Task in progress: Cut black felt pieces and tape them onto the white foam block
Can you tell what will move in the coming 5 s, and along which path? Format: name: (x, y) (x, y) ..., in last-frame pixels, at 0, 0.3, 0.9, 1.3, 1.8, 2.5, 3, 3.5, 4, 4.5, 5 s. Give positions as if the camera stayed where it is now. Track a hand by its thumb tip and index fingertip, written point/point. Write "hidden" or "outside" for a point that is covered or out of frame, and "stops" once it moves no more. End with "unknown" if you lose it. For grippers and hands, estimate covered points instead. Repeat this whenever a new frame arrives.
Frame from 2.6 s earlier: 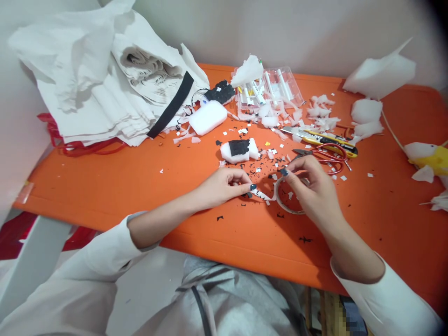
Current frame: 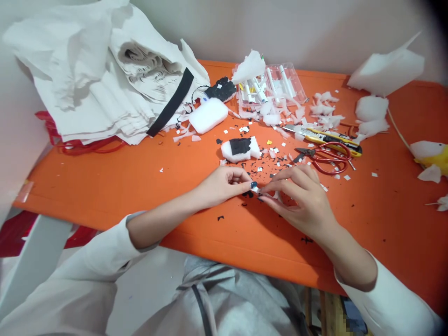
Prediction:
left hand: (258, 187)/(251, 190) (257, 187)/(251, 191) (256, 186)/(251, 191) (257, 187)/(252, 191) (256, 186)/(251, 191) (253, 181)/(247, 185) stops
right hand: (263, 194)/(264, 192) (266, 192)/(264, 193) (266, 192)/(265, 191) (266, 192)/(264, 192) (270, 190)/(269, 191) (286, 181)/(277, 170) (271, 191)/(266, 187) (268, 195)/(263, 195) (268, 195)/(265, 196) (304, 160)/(306, 152) (263, 196)/(270, 193)

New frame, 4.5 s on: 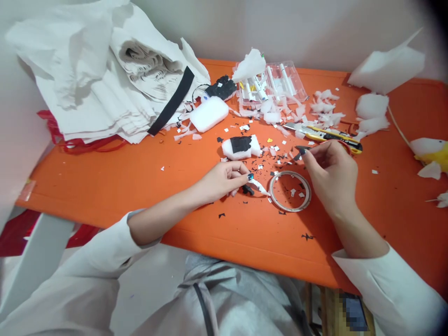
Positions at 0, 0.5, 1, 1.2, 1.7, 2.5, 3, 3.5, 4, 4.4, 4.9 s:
right hand: (303, 158)/(306, 150) (263, 193)/(271, 190) (262, 191)/(266, 192) (265, 192)/(265, 191) (268, 192)/(265, 193) (265, 194)/(265, 194) (267, 194)/(264, 193) (289, 174)/(291, 177) (283, 176)/(281, 175) (270, 194)/(264, 192) (267, 191)/(264, 191)

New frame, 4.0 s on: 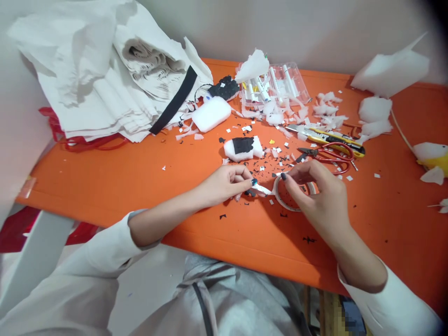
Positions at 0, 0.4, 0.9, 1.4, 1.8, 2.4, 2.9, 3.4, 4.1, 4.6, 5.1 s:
roll of white tape: (294, 191) (294, 191) (294, 191) (294, 191) (294, 191) (294, 191) (294, 191) (294, 191) (312, 189) (311, 191) (311, 193)
left hand: (255, 184)/(249, 188) (256, 185)/(250, 188) (256, 185)/(249, 189) (256, 185)/(250, 189) (257, 185)/(250, 189) (257, 187)/(249, 191) (258, 188)/(250, 191) (259, 187)/(251, 191) (258, 195)/(258, 198) (263, 206)/(259, 203) (245, 194)/(236, 188)
right hand: (286, 178)/(284, 177) (273, 195)/(267, 194) (270, 193)/(266, 193) (290, 176)/(289, 179) (278, 184)/(271, 178) (280, 180)/(279, 183) (274, 185)/(267, 188) (275, 185)/(264, 190) (279, 187)/(280, 199) (261, 206)/(263, 208) (268, 185)/(269, 193)

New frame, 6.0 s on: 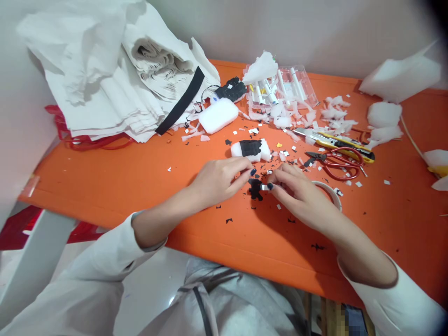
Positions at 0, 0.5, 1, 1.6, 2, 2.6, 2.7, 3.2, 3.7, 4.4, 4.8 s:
red-handled scissors: (337, 162) (337, 162) (337, 162) (337, 162) (337, 162) (337, 162) (337, 162) (337, 162) (337, 162) (334, 160) (349, 150)
tiny black felt piece with tape: hidden (261, 194) (265, 183) (264, 183) (263, 183) (265, 185) (266, 189) (270, 189) (267, 189) (265, 181) (260, 176)
left hand: (251, 173)/(250, 178) (260, 196)/(262, 198) (265, 185)/(260, 193) (264, 187)/(258, 195) (262, 187)/(258, 195) (263, 189)/(261, 194) (262, 189)/(261, 194) (259, 193)/(267, 194) (263, 192)/(264, 196) (260, 183)/(257, 186) (253, 179)/(252, 182)
right hand: (272, 186)/(272, 192) (276, 195)/(271, 197) (270, 188)/(271, 195) (269, 186)/(271, 195) (269, 187)/(271, 195) (271, 185)/(268, 197) (278, 180)/(268, 195) (278, 186)/(269, 198) (273, 189)/(272, 194) (344, 164)/(338, 151) (358, 160)/(354, 151)

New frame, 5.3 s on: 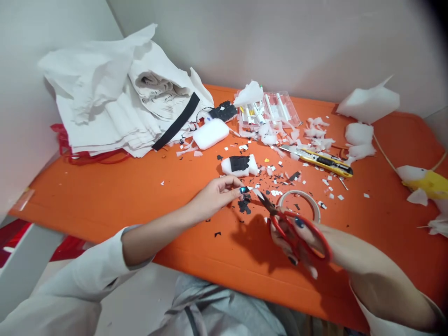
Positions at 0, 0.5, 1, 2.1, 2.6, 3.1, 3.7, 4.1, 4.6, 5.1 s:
red-handled scissors: (306, 190) (275, 223) (274, 222) (271, 220) (273, 222) (306, 207) (307, 176) stops
tiny black felt piece with tape: (249, 189) (249, 194) (248, 195) (247, 194) (248, 195) (249, 194) (252, 201) (255, 209) (256, 209) (252, 199)
left hand: (246, 191)/(242, 193) (252, 196)/(243, 201) (251, 198)/(242, 202) (248, 196)/(239, 201) (251, 199)/(240, 204) (247, 194)/(242, 199) (244, 202)/(247, 205) (245, 213)/(252, 213) (250, 210)/(249, 217) (247, 202)/(245, 209)

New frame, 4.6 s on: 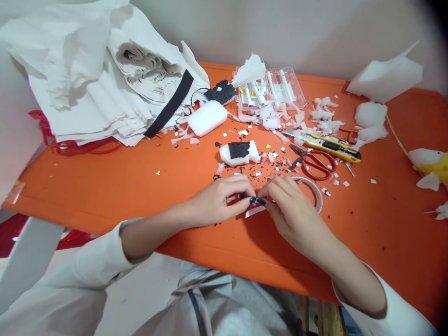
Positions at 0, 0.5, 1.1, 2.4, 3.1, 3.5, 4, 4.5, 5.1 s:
tiny black felt piece with tape: (256, 198) (252, 187) (254, 193) (256, 196) (255, 197) (254, 193) (255, 195) stops
left hand: (251, 199)/(249, 207) (247, 191)/(245, 198) (247, 197)/(246, 205) (251, 200)/(249, 207) (249, 202)/(249, 208) (248, 196)/(245, 203) (247, 199)/(249, 207) stops
right hand: (266, 198)/(259, 204) (264, 199)/(255, 194) (260, 198)/(256, 201) (258, 199)/(258, 198) (256, 200)/(257, 201) (265, 198)/(258, 193) (260, 200)/(255, 201) (259, 199)/(257, 202) (267, 197)/(260, 198)

